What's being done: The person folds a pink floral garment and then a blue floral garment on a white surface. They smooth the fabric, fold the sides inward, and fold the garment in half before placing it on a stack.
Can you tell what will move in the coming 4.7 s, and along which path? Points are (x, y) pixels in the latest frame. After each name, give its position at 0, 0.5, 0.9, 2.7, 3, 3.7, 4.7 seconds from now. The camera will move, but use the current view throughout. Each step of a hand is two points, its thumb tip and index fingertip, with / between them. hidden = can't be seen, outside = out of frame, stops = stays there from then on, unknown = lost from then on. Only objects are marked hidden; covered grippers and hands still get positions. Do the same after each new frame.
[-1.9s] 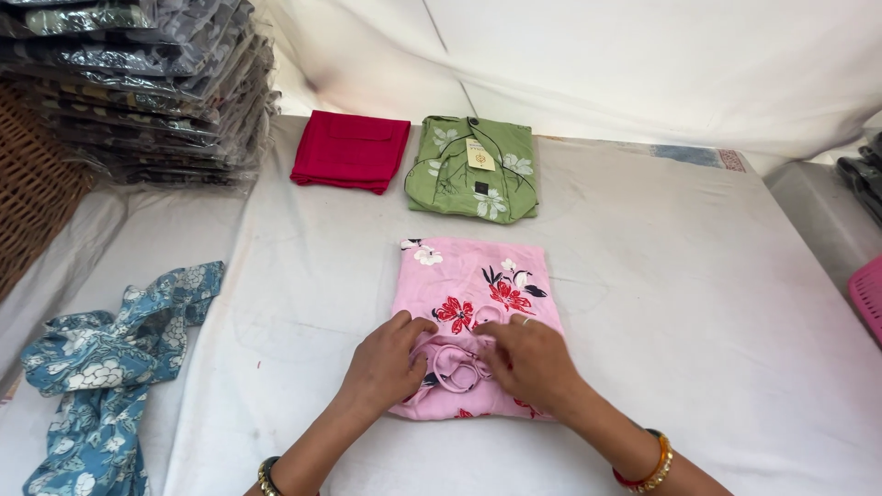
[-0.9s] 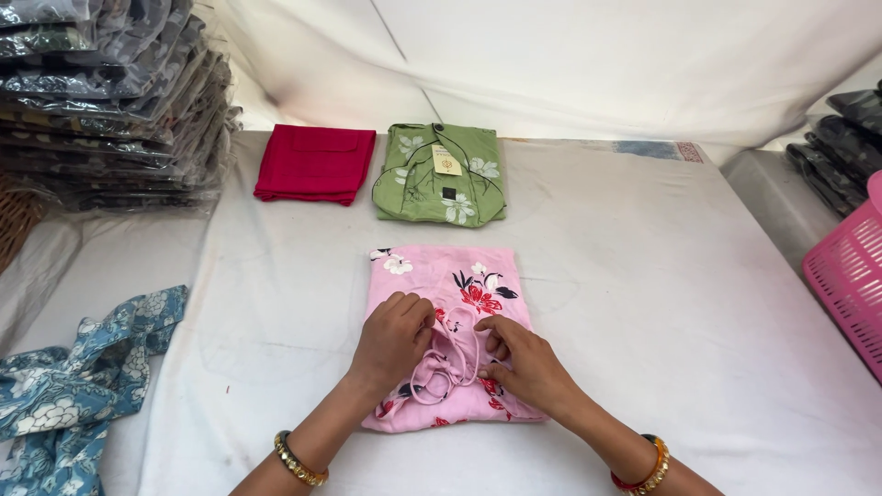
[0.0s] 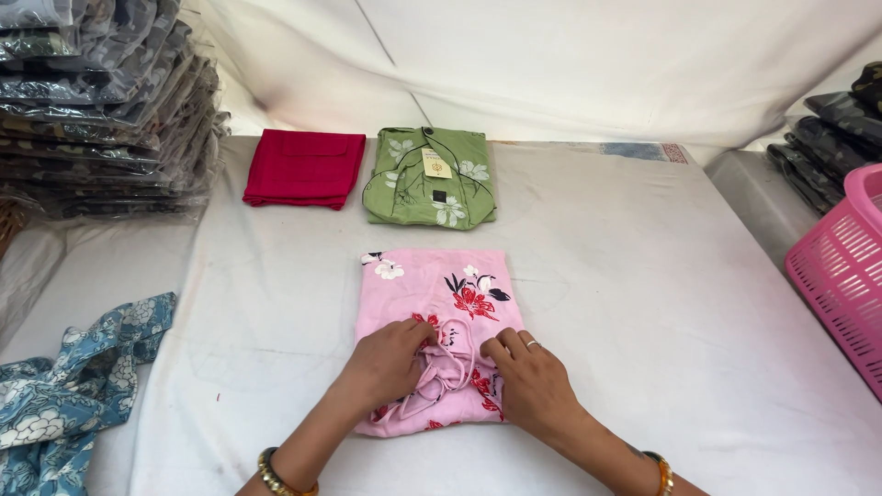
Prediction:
pink floral garment: (437, 340) (430, 340) (435, 339) (439, 333) (439, 333) (441, 335) (453, 257)
left hand: (417, 353)/(428, 337) (435, 345)/(442, 334) (396, 349)/(408, 333) unknown
right hand: (515, 380)/(492, 355) (493, 362)/(489, 350) (504, 388)/(492, 372) (528, 355)/(516, 336) (514, 358)/(509, 318) (509, 383)/(516, 324) (553, 260)/(528, 206)

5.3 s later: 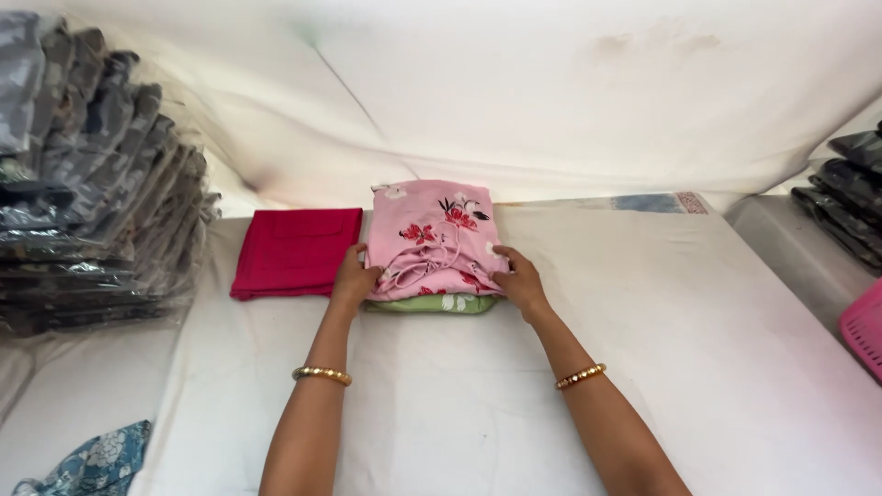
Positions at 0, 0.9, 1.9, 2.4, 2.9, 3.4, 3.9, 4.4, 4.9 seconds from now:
pink floral garment: (433, 241) (444, 280) stops
blue floral garment: outside outside outside outside outside (558, 490) (526, 461) (577, 471) (488, 418)
left hand: (380, 271)/(365, 248) (423, 221)/(426, 194) outside outside outside (765, 96)/(735, 68) (492, 484)/(482, 382) outside/(418, 481) (244, 347)/(241, 312)
right hand: (490, 277)/(493, 249) (441, 238)/(454, 205) (584, 320)/(586, 292) (599, 326)/(603, 297) (590, 332)/(586, 302) outside (738, 291)/(705, 305) outside (850, 306)/(831, 301)

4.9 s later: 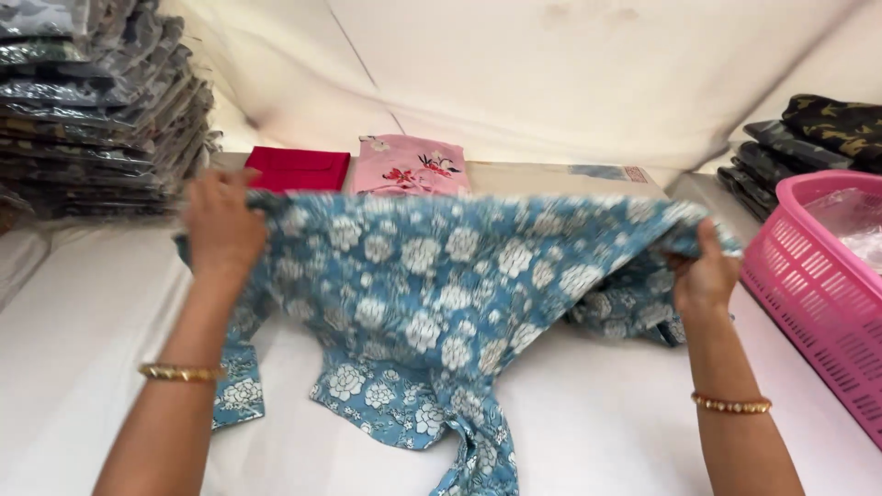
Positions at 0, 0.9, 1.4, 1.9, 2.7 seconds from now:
blue floral garment: (441, 289) (415, 290) (420, 243) (391, 322) (389, 323)
left hand: (259, 214)/(259, 185) (156, 325)/(167, 333) unknown
right hand: (711, 219)/(702, 219) (695, 270)/(687, 268) (692, 256)/(755, 235) (689, 299)/(708, 264) (625, 313)/(620, 284)

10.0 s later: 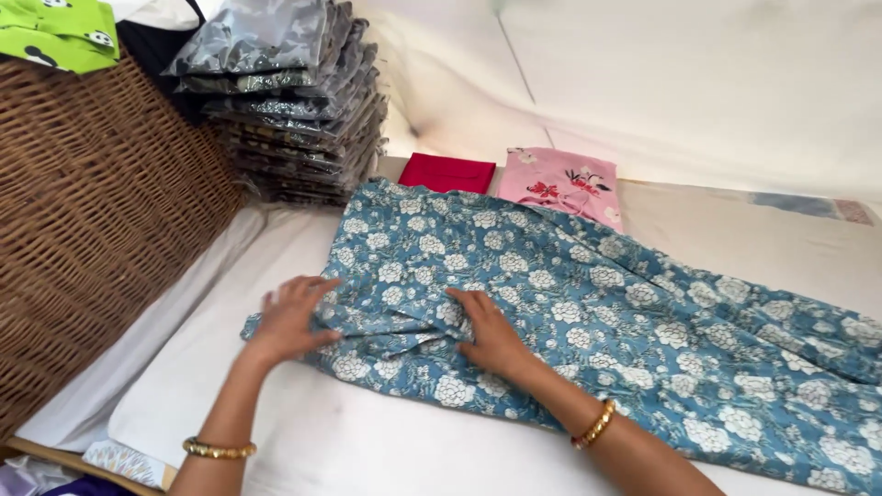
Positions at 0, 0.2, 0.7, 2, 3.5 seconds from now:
blue floral garment: (565, 317) (567, 320) (555, 332) (534, 327) (547, 326)
left hand: (344, 346)/(347, 283) (316, 342)/(314, 302) (291, 332)/(282, 328) (258, 366)/(256, 346) (356, 328)/(363, 293)
right hand: (459, 350)/(447, 291) (480, 322)/(454, 293) (535, 226)/(517, 213) (591, 390)/(576, 355) (845, 399)/(857, 369)

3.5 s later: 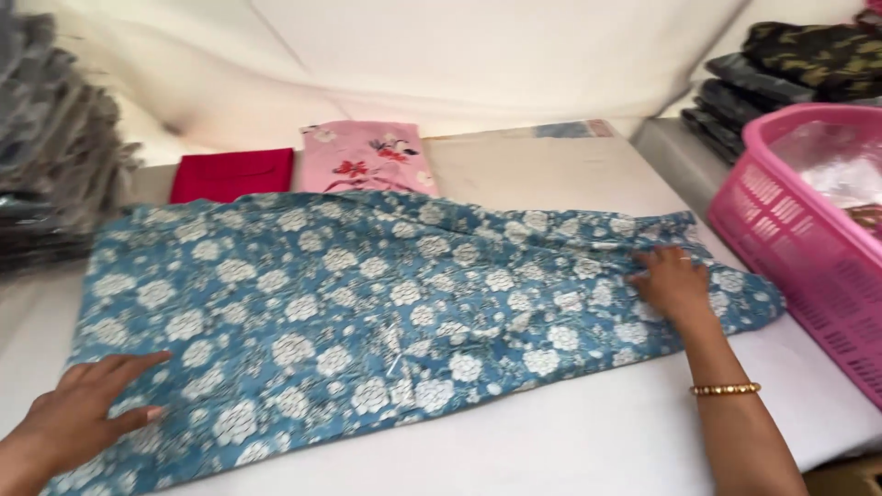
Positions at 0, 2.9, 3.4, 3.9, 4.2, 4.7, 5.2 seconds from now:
blue floral garment: (386, 310) (416, 338) (413, 344) (404, 336) (430, 335) (432, 339) (439, 339)
left hand: (158, 400)/(155, 352) (157, 331)/(82, 321) (159, 258)/(149, 245) (185, 242)/(183, 226) (197, 299)/(207, 286) (167, 309)/(168, 304) (152, 323)/(142, 297)
right hand: (623, 281)/(625, 255) (700, 261)/(726, 236) (646, 233)/(660, 209) (466, 302)/(455, 268) (376, 297)/(367, 258) (356, 276)/(347, 247) (422, 277)/(416, 270)

